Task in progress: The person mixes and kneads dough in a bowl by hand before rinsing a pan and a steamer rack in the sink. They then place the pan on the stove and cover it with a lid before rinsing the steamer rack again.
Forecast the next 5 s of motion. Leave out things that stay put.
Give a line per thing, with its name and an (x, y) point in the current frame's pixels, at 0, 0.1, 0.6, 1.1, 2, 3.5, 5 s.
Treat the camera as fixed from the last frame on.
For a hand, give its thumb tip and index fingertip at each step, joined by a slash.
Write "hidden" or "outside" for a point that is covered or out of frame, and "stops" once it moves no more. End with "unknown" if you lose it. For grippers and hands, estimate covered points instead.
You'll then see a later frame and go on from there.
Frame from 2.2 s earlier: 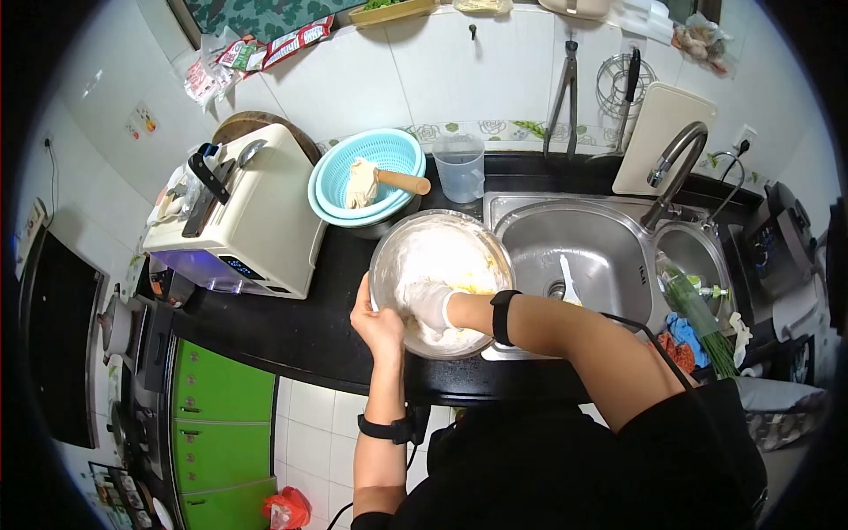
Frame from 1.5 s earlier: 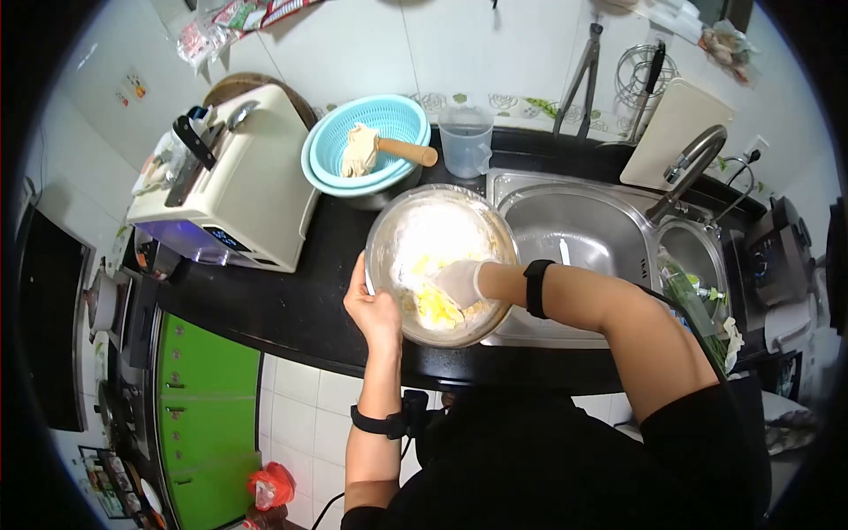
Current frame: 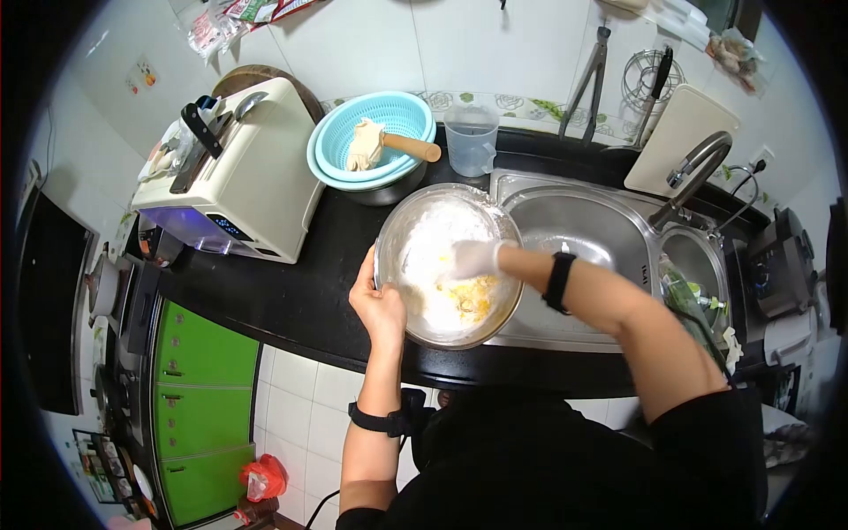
flour-coated steel bowl: (448, 265) (449, 265) (447, 269) (366, 294) (299, 300) (282, 305) (282, 305)
large shiny steel bowl: (390, 192) (390, 192) (390, 192) (390, 192) (390, 192) (390, 192) (455, 279)
stacked light blue colanders: (371, 140) (371, 140) (371, 140) (371, 140) (371, 140) (370, 127) (384, 163)
yellow dough: (466, 293) (466, 303) (446, 291) (401, 304) (324, 317) hidden hidden
left hand: (390, 285)/(382, 242) (387, 286)/(379, 243) (380, 293)/(370, 253) (320, 343)/(300, 308) (268, 313)/(242, 287) (345, 165)/(354, 170) (366, 194)/(371, 197)
right hand: (444, 287)/(449, 262) (434, 303)/(436, 275) (448, 311)/(440, 286) (349, 248)/(339, 253) (524, 222)/(526, 233) (412, 176)/(413, 189) (536, 279)/(542, 298)

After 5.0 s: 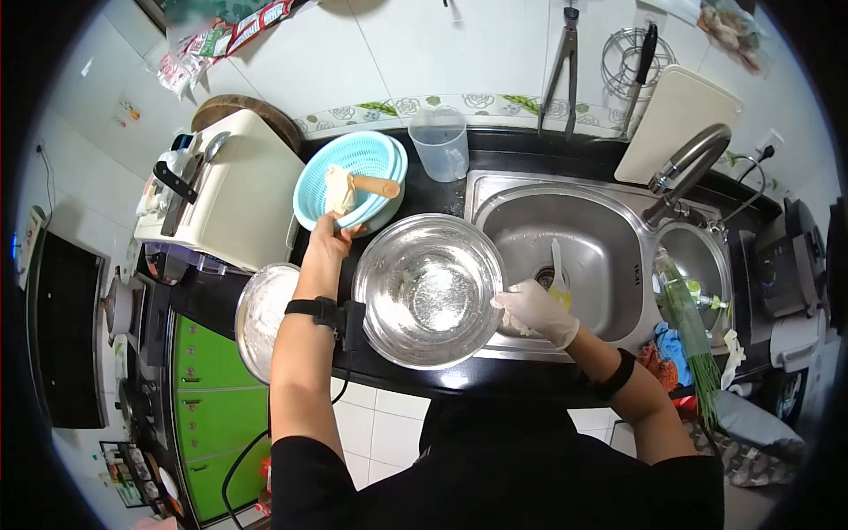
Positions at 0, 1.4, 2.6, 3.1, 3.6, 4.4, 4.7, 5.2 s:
flour-coated steel bowl: (268, 322) (268, 322) (268, 322) (268, 322) (268, 322) (289, 319) (292, 323) (264, 324)
large shiny steel bowl: (429, 290) (502, 220) (572, 256) (545, 268) (420, 314) (398, 326) stops
yellow dough: hidden hidden hidden hidden (307, 345) (297, 345) (322, 339) (273, 346)
left hand: (338, 214)/(344, 215) (490, 302)/(463, 270) (537, 331)/(514, 306) (506, 343)/(476, 322) (408, 380)/(409, 369) (301, 369)/(306, 353) (307, 382)/(307, 362) (275, 391)/(267, 369)
right hand: (496, 299)/(505, 317) (655, 303)/(648, 326) (640, 296)/(624, 303) (640, 291)/(623, 298) (577, 258)/(567, 275) (296, 354)/(278, 331) (337, 356)/(305, 337) (295, 359)/(260, 338)

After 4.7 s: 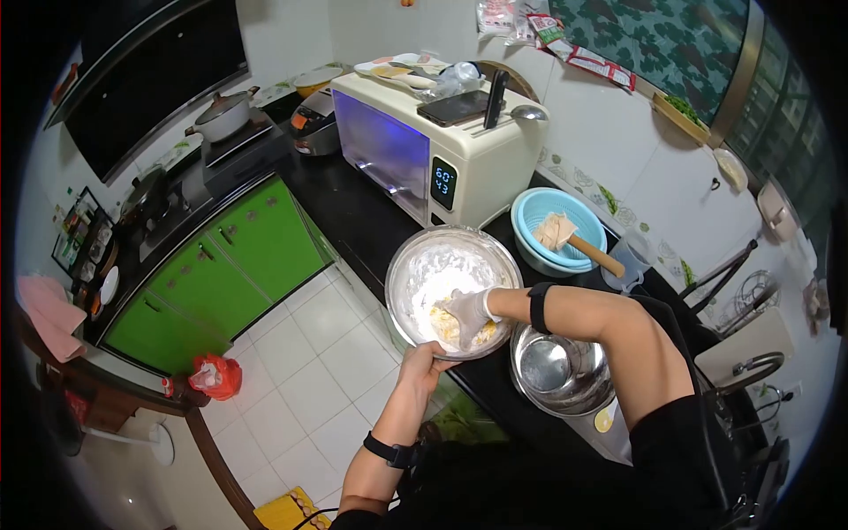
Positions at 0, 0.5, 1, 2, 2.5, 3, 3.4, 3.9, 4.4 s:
flour-coated steel bowl: (453, 291) (446, 273) (492, 246) (446, 283) stops
large shiny steel bowl: (559, 368) (559, 368) (559, 368) (559, 368) (567, 354) (565, 350) (566, 351) (568, 352) (564, 344)
yellow dough: (457, 325) (435, 296) (516, 265) (551, 344) (544, 364) (551, 373) (557, 372) (566, 368) (548, 360)
left hand: (443, 351)/(444, 334) (423, 338)/(418, 311) (462, 318)/(461, 295) (428, 334)/(430, 321) (524, 342)/(511, 319) (520, 333)/(528, 309) (518, 336)/(527, 310) (518, 335)/(527, 309) (514, 336)/(518, 308)
right hand: (469, 348)/(438, 310) (450, 324)/(426, 279) (504, 253)/(498, 227) (555, 353)/(569, 340) (536, 345)/(546, 326) (539, 374)/(528, 362) (540, 363)/(538, 338) (577, 386)/(571, 371) (558, 359)/(547, 339)

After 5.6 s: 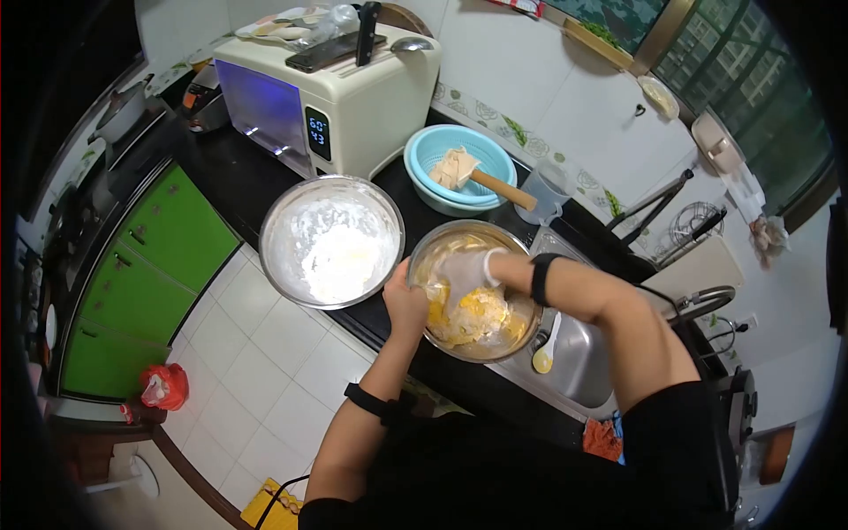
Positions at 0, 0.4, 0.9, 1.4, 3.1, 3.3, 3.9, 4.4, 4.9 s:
yellow dough: (473, 314) (478, 320) (459, 311) (473, 323) (462, 320) (463, 309) (485, 298) (471, 305) (476, 318)
right hand: (451, 306)/(441, 285) (485, 327)/(462, 309) (476, 320)/(471, 303) (432, 324)/(428, 315) (460, 318)/(450, 313) (453, 296)/(443, 289) (502, 303)/(486, 297) (482, 311)/(465, 290) (453, 318)/(446, 303)

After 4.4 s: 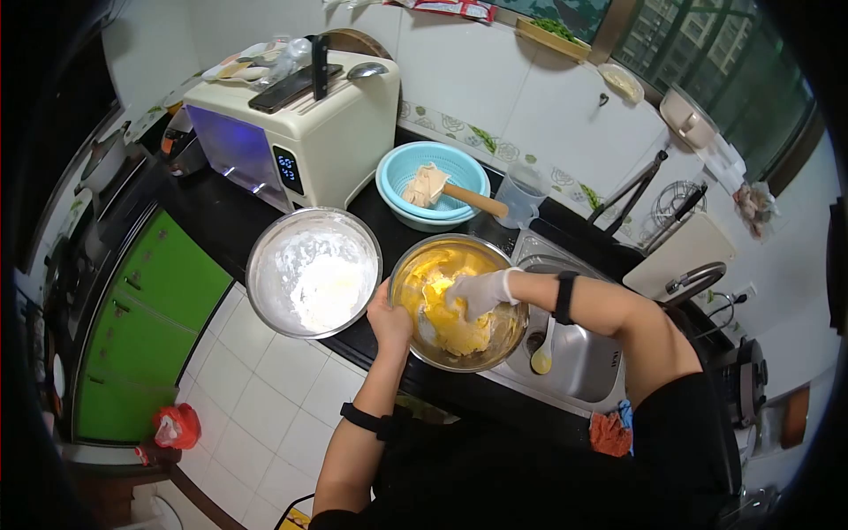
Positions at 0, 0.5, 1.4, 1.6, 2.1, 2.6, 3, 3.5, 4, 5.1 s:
yellow dough: (457, 318) (462, 331) (464, 327) (473, 325) (455, 323) (463, 334) (461, 337) (453, 323) (452, 343) (472, 335)
right hand: (468, 322)/(449, 304) (439, 333)/(431, 319) (454, 350)/(428, 339) (481, 328)/(455, 321) (462, 335)/(446, 321) (424, 337)/(410, 322) (477, 340)/(461, 341) (454, 299)/(458, 293) (466, 354)/(451, 351) (485, 340)/(470, 337)

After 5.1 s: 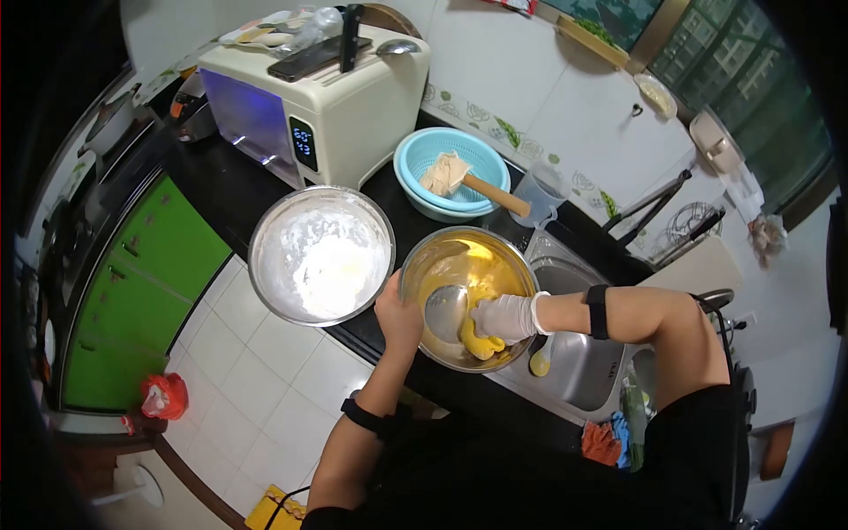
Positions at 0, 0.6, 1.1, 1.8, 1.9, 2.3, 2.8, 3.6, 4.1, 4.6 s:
large shiny steel bowl: (469, 298) (468, 299) (488, 308) (496, 285) (487, 287) (491, 292) (462, 311) (473, 313) stops
yellow dough: (480, 334) (464, 319) (459, 331) (466, 304) (469, 310) (463, 320) (482, 335) (460, 340) (454, 340) (459, 331)
left hand: (408, 298)/(408, 267) (411, 300)/(407, 271) (427, 312)/(429, 274) (440, 306)/(446, 260) (439, 313)/(430, 267) (440, 322)/(426, 280) (407, 318)/(400, 303) (417, 321)/(416, 283) stops
right hand: (493, 340)/(477, 336) (476, 316)/(465, 301) (457, 340)/(451, 328) (480, 307)/(472, 291) (478, 276)/(473, 264) (466, 318)/(469, 290) (478, 318)/(469, 317) (444, 344)/(439, 326) (453, 338)/(436, 329) (443, 302)/(447, 301)

